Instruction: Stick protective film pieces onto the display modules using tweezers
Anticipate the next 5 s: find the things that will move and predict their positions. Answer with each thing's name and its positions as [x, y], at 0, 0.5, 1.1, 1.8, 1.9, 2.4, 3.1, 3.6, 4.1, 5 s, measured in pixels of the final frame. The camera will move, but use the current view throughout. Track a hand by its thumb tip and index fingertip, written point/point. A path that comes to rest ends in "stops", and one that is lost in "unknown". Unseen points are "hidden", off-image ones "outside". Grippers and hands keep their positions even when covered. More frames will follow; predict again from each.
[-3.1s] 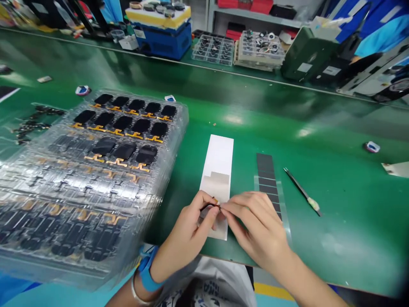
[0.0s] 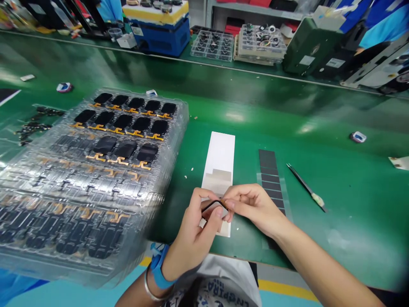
black tweezers with taped handle: [307, 188] [307, 188] [307, 188] [307, 188] [307, 188] [307, 188] [307, 188] [307, 188] [307, 188] [317, 192]
display module with orange flex cable: [214, 206] [217, 207] [217, 205] [218, 201] [216, 203] [215, 206] [216, 206] [217, 207] [218, 206] [224, 211]
left hand: [219, 207]/[216, 205] [219, 207]/[217, 207] [222, 204]/[217, 203] [220, 198]/[215, 201] [216, 195]/[213, 200] [217, 200]/[215, 201] [221, 204]/[219, 205] [220, 203]/[219, 202] [224, 205]/[221, 203] [226, 213]/[229, 213]
right hand: [222, 204]/[223, 208] [224, 212]/[225, 207] [223, 205]/[226, 206] [231, 202]/[225, 197] [233, 208]/[225, 199] [236, 198]/[230, 197] [227, 207]/[225, 206] [226, 208]/[226, 205] [226, 205]/[227, 205] [306, 173]/[306, 171]

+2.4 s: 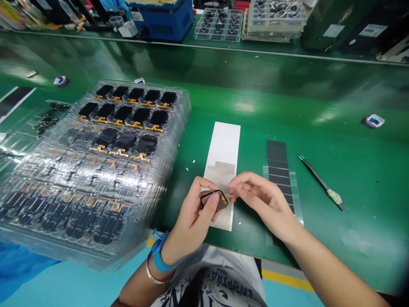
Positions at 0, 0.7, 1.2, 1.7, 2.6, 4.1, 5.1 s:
black tweezers with taped handle: [321, 182] [321, 182] [321, 182] [321, 182] [334, 188] [269, 159] [299, 213]
display module with orange flex cable: [215, 200] [216, 200] [216, 200] [218, 199] [224, 205] [236, 196] [229, 198]
beige protective film piece: hidden hidden hidden hidden hidden [230, 169] [233, 200]
left hand: [216, 193]/[215, 194] [221, 197]/[220, 198] [220, 196]/[219, 196] [224, 199]/[222, 196] [227, 207]/[230, 207] [232, 196]/[238, 199] [229, 191]/[231, 194]
right hand: [236, 193]/[230, 190] [226, 202]/[226, 200] [225, 202]/[226, 199] [226, 199]/[227, 199] [322, 166]/[321, 164] [245, 161]/[251, 163] [261, 201]/[272, 204]

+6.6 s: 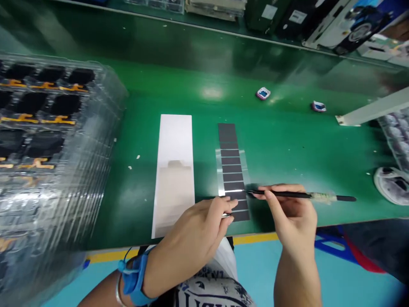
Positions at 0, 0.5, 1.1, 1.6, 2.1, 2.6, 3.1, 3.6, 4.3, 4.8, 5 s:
black tweezers with taped handle: [300, 195] [292, 192] [302, 192] [322, 229] [300, 229] [293, 223] [291, 219] [288, 223] [295, 213] [230, 98] [225, 113]
display module with orange flex cable: [226, 215] [250, 210] [247, 207] [226, 202] [218, 192] [217, 189] [217, 188] [216, 189] [219, 189] [199, 111] [189, 102]
left hand: [228, 217]/[233, 212] [239, 213]/[245, 213] [240, 211]/[245, 210] [232, 201]/[243, 192] [222, 195]/[231, 167] [220, 192]/[227, 162] [219, 191]/[227, 161] [219, 192]/[228, 163] [219, 191]/[228, 165] [197, 231]/[171, 165] [51, 304]/[63, 222]
right hand: [264, 192]/[270, 190] [262, 190]/[266, 189] [274, 190]/[282, 190] [270, 211]/[293, 217] [245, 205]/[266, 212] [242, 198]/[263, 205] [243, 198]/[261, 202] [240, 201]/[257, 205] [255, 195]/[268, 197] [204, 111]/[212, 128] unknown

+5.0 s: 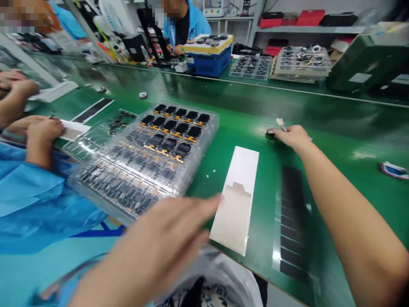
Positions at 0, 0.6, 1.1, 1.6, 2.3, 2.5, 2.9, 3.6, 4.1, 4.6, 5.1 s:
black tweezers with taped handle: [304, 163] [280, 201] [256, 239] [245, 232] [232, 169] [238, 172] [259, 186] [260, 199] [267, 185] [280, 186] [296, 186]
display module with orange flex cable: [273, 148] [256, 127] stops
display module with orange flex cable: [155, 140] [158, 143] [231, 204] [230, 205] [235, 213] [228, 202] [226, 201] [228, 202] [228, 202] [244, 209] [242, 204]
beige protective film piece: hidden hidden hidden hidden hidden hidden hidden hidden hidden [242, 186] [256, 184]
left hand: [203, 231]/[219, 195] [155, 142]/[166, 130] [236, 206]/[237, 205] [237, 207]/[238, 207] [241, 215]/[242, 218] [231, 200]/[232, 203] [230, 199]/[227, 200] [231, 201]/[229, 201] [230, 201]/[229, 203] [242, 212]/[247, 213] [243, 206]/[246, 207]

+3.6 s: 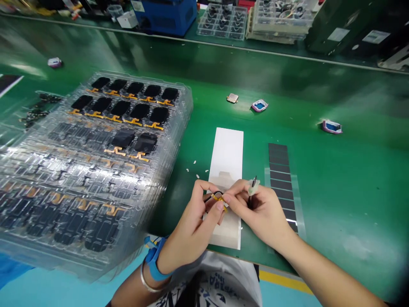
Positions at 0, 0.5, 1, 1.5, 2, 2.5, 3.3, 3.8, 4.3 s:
black tweezers with taped handle: [252, 190] [259, 173] [272, 169] [292, 169] [310, 223] [307, 225] [309, 229] [376, 238] [373, 242]
display module with orange flex cable: [215, 200] [216, 199] [234, 201] [232, 197] [238, 203] [236, 200] [230, 199] [257, 217] [267, 222]
beige protective film piece: hidden hidden [229, 176] [246, 172] [241, 206] [239, 203] [232, 202] hidden hidden
left hand: [219, 200]/[217, 198] [218, 199]/[217, 199] [232, 205]/[238, 205] [233, 200]/[237, 200] [235, 194]/[238, 195] [234, 192]/[239, 196] [239, 193]/[232, 196] [258, 211]/[258, 218] [276, 221]/[270, 221]
right hand: [223, 195]/[225, 203] [242, 182]/[236, 192] [247, 168]/[251, 171] [276, 168]/[280, 169] [284, 211]/[293, 214] [278, 211]/[289, 213] [282, 216]/[295, 219] [328, 219]/[337, 222] [325, 225]/[331, 227]

